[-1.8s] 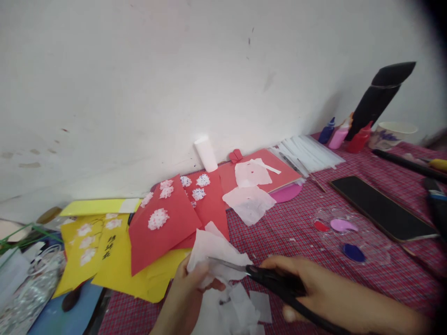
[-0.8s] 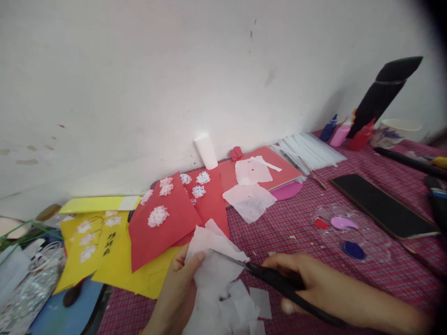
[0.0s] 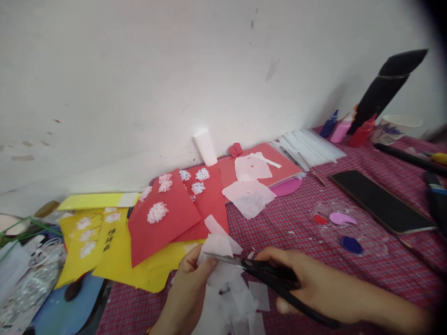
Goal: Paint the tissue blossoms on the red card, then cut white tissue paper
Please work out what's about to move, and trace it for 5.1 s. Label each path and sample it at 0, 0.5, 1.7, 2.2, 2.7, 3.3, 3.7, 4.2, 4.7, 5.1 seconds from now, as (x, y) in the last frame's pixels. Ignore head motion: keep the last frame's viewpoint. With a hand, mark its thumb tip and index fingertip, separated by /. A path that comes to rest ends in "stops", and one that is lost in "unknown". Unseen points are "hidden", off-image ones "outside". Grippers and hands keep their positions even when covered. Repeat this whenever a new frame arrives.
black-handled scissors: (264, 271) (263, 271) (275, 269) (271, 274) (268, 269) (267, 272) stops
white tissue paper sheet: (218, 253) (219, 252) (181, 241) (199, 241) (198, 237) (203, 244) (213, 249) (212, 249) (213, 251) (216, 249)
left hand: (218, 255)/(219, 243) (221, 258)/(221, 250) (178, 234)/(178, 233) (199, 243)/(192, 233) (200, 249)/(188, 254) (205, 244)/(202, 233) (218, 251)/(217, 244) (218, 249)/(213, 232) (211, 251)/(208, 238) (210, 253)/(207, 253)
right hand: (279, 316)/(255, 277) (275, 315)/(255, 281) (294, 313)/(262, 277) (288, 323)/(262, 283) (280, 311)/(263, 279) (287, 316)/(261, 280) (286, 317)/(258, 278) (283, 313)/(258, 275) (279, 302)/(260, 278) (288, 311)/(258, 271)

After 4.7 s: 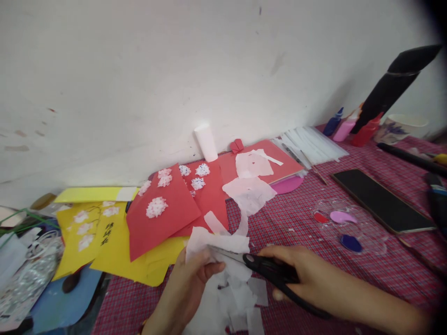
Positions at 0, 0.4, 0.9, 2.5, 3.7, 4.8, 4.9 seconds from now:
black-handled scissors: (265, 266) (266, 269) (269, 266) (298, 269) (259, 311) (258, 298) (258, 301)
white tissue paper sheet: (213, 247) (216, 245) (209, 243) (171, 279) (198, 287) (190, 313) (187, 307)
left hand: (212, 247)/(208, 233) (210, 249)/(207, 249) (204, 248)/(204, 236) (165, 258)/(162, 261) (202, 300)/(188, 258) (197, 301)/(198, 300) (194, 302)/(193, 306)
right hand: (278, 298)/(259, 274) (288, 307)/(257, 267) (291, 308)/(260, 268) (323, 306)/(282, 256) outside/(245, 306) outside/(243, 292) outside/(243, 296)

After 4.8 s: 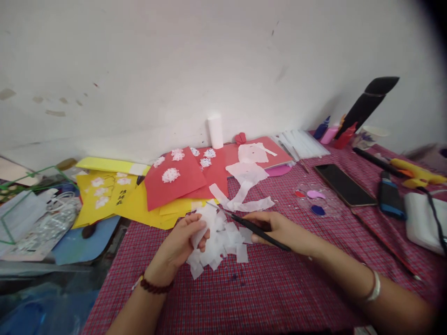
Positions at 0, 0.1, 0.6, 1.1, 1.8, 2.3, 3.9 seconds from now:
black-handled scissors: (248, 225) (248, 226) (244, 234) (241, 234) (243, 233) (241, 235) (281, 231)
white tissue paper sheet: (201, 229) (200, 225) (195, 212) (204, 215) (196, 220) (198, 212) hidden
left hand: (207, 221)/(206, 225) (205, 222)/(203, 227) (199, 217)/(200, 212) (210, 223)/(212, 214) (204, 228)/(200, 232) (202, 219)/(202, 210) (198, 228)/(204, 222)
right hand: (249, 243)/(237, 225) (251, 245)/(237, 227) (252, 261)/(235, 232) (249, 261)/(234, 234) (245, 251)/(237, 237) (250, 260)/(236, 236) (305, 253)/(271, 227)

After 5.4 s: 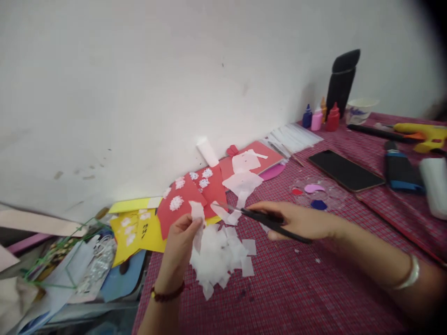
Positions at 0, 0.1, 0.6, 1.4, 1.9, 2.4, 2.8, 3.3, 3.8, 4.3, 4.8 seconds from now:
black-handled scissors: (262, 219) (252, 230) (241, 244) (244, 245) (242, 250) (242, 246) (241, 250) (240, 250) (243, 257) (257, 264) (251, 250)
white tissue paper strip: (198, 220) (196, 230) (203, 233) (186, 240) (203, 236) (203, 240) (184, 236) (205, 238) hidden hidden hidden
left hand: (204, 218)/(203, 223) (199, 226)/(200, 233) (204, 236)/(203, 246) (190, 244)/(189, 251) (208, 244)/(210, 249) (208, 246)/(207, 251) (188, 238)/(189, 235) (207, 245)/(205, 230) (202, 248)/(200, 226) (216, 214)/(225, 207) (213, 211)/(209, 216)
right hand: (268, 241)/(246, 214) (263, 257)/(240, 226) (252, 270)/(231, 242) (252, 271)/(237, 247) (250, 275)/(237, 252) (245, 266)/(238, 251) (251, 276)/(239, 251) (248, 275)/(239, 255) (255, 285)/(242, 261) (277, 296)/(252, 266) (268, 285)/(241, 252)

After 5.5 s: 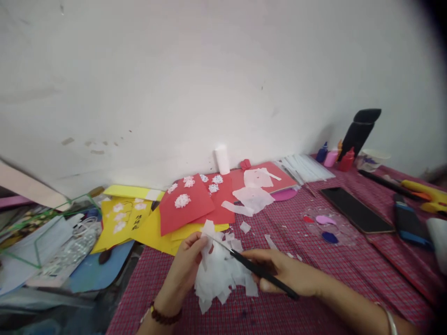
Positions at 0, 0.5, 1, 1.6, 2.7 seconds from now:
white tissue paper strip: (207, 235) (209, 238) (203, 245) (208, 241) (200, 246)
left hand: (209, 238)/(207, 248) (213, 243)/(209, 251) (205, 253)/(201, 256) (209, 248)/(203, 254) (202, 249)/(197, 255)
right hand: (258, 294)/(234, 262) (253, 291)/(232, 262) (253, 284)/(238, 261) (255, 301)/(235, 273) (256, 287)/(238, 264)

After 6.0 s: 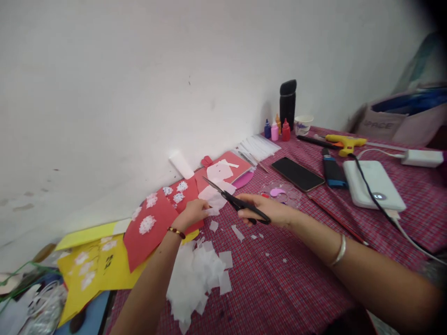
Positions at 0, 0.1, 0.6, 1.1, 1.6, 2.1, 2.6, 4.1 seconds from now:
black-handled scissors: (236, 202) (233, 206) (211, 268) (211, 269) (213, 269) (212, 270) (215, 271) (215, 262)
white tissue paper strip: hidden (207, 208) (159, 266) (166, 264) (169, 263) (168, 265) (151, 281) (160, 267)
right hand: (236, 215)/(234, 208) (234, 220)/(227, 208) (222, 299)/(199, 266) (220, 296)/(200, 270) (224, 293)/(201, 271) (220, 291)/(201, 270) (227, 298)/(207, 267) (218, 285)/(210, 261)

